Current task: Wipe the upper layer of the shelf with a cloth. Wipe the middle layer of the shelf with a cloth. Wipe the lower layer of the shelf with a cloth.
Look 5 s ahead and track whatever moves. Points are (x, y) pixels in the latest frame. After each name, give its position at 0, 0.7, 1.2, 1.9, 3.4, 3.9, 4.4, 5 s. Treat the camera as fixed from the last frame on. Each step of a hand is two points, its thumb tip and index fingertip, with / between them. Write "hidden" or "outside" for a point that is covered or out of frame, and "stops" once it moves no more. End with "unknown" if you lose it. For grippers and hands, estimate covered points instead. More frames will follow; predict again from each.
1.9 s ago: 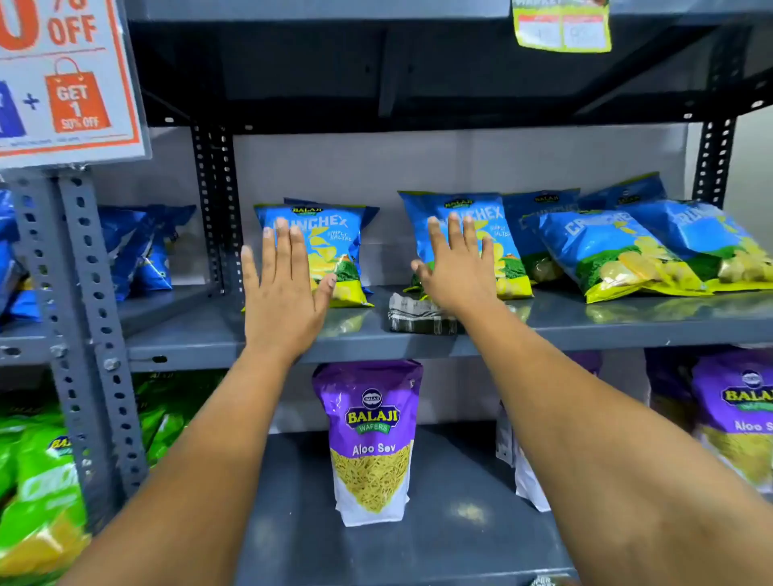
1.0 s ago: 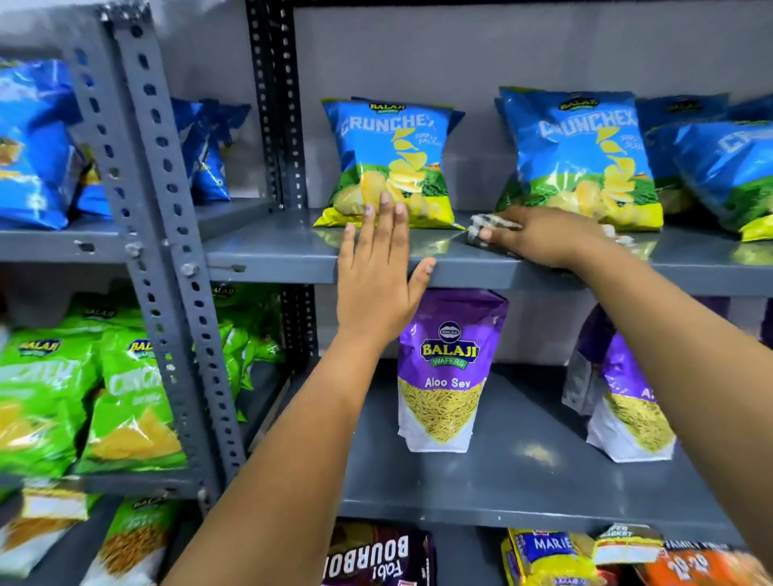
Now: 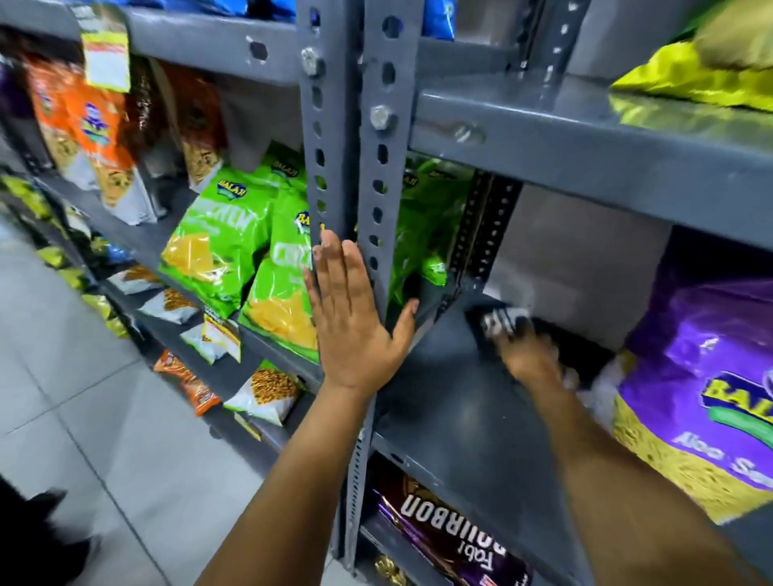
black and white checked cloth: (510, 329) (476, 353) (484, 376) (455, 437) outside outside outside outside
left hand: (410, 290)/(342, 236) (404, 294)/(345, 237) (402, 294)/(343, 236) (401, 294)/(351, 241) (577, 498)/(537, 439) (559, 494)/(530, 458) (564, 487)/(544, 434) (472, 440)/(448, 397)
right hand: (497, 329)/(516, 330) (439, 359)/(438, 332) (453, 360)/(451, 348) (427, 451)/(414, 430) outside (736, 483)/(723, 450) outside outside

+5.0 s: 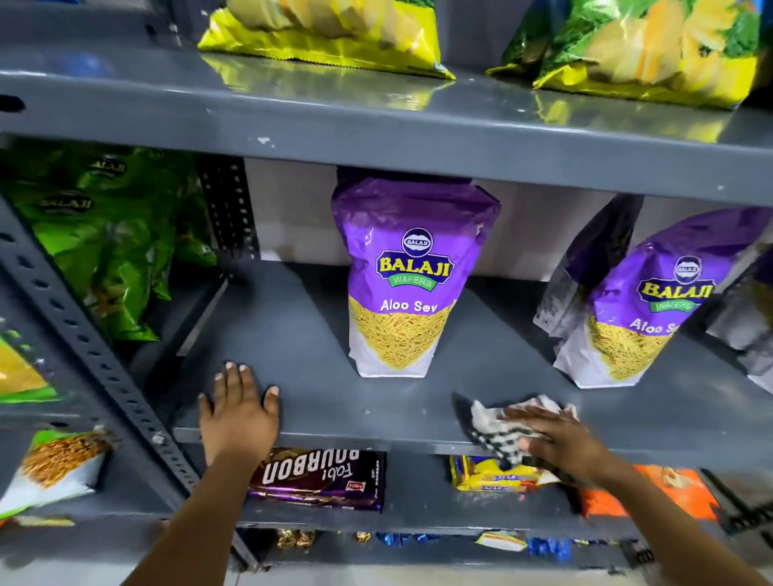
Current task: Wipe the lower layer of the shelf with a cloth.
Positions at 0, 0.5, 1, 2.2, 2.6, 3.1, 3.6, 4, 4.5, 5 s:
black and white checked cloth: (517, 428) (372, 423) (430, 390) (498, 302) (505, 328) (583, 413) (707, 355) (654, 331) (673, 351) (731, 403)
left hand: (270, 385)/(239, 361) (268, 385)/(239, 360) (268, 385)/(239, 361) (463, 406)/(449, 395) (462, 404)/(447, 390) (509, 400)/(484, 394) (562, 399)/(530, 394) (560, 403)/(527, 395) (562, 399)/(527, 394) (569, 405)/(528, 397)
right hand: (513, 434)/(500, 419) (329, 449)/(346, 400) (438, 413)/(433, 387) (498, 308)/(507, 283) (483, 340)/(490, 317) (588, 505)/(568, 454) (757, 369)/(717, 353) (652, 306)/(647, 305) (646, 352)/(651, 331) (724, 398)/(715, 396)

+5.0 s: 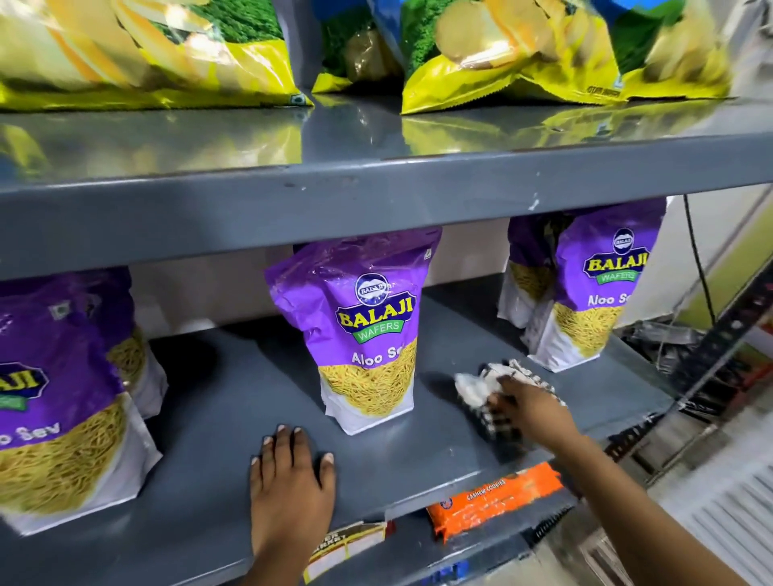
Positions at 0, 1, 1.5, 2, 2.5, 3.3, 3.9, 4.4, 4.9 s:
black and white checked cloth: (501, 399) (451, 359) (452, 344) (490, 406) (544, 408) (494, 350) (602, 403) (397, 487) (154, 568)
left hand: (327, 467)/(299, 464) (330, 464)/(301, 459) (332, 464)/(301, 458) (335, 465)/(301, 456) (337, 460)/(300, 444) (337, 460)/(302, 446) (297, 498)/(276, 472) outside outside
right hand: (493, 397)/(491, 393) (438, 364)/(433, 345) (432, 362)/(441, 333) (466, 404)/(466, 405) (522, 416)/(536, 381) (475, 365)/(493, 334) (595, 418)/(588, 393) (332, 521)/(351, 465) outside/(84, 534)

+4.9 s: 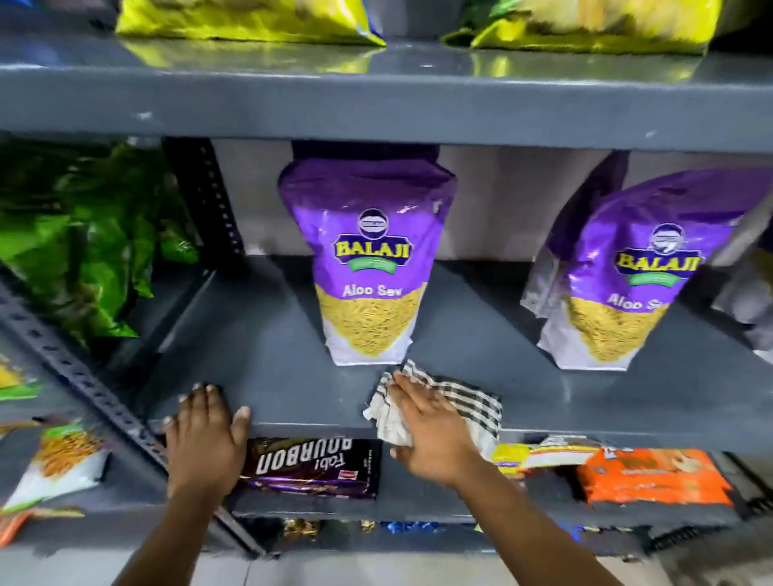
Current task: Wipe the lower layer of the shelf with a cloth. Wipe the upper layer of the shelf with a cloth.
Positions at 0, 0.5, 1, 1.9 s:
black and white checked cloth: (435, 411) (319, 439) (464, 466) (453, 26)
left hand: (245, 413)/(211, 403) (240, 403)/(210, 379) (328, 325)/(296, 278) (363, 40)/outside
right hand: (390, 441)/(388, 373) (309, 456)/(280, 414) (485, 496)/(460, 458) (343, 40)/(346, 27)

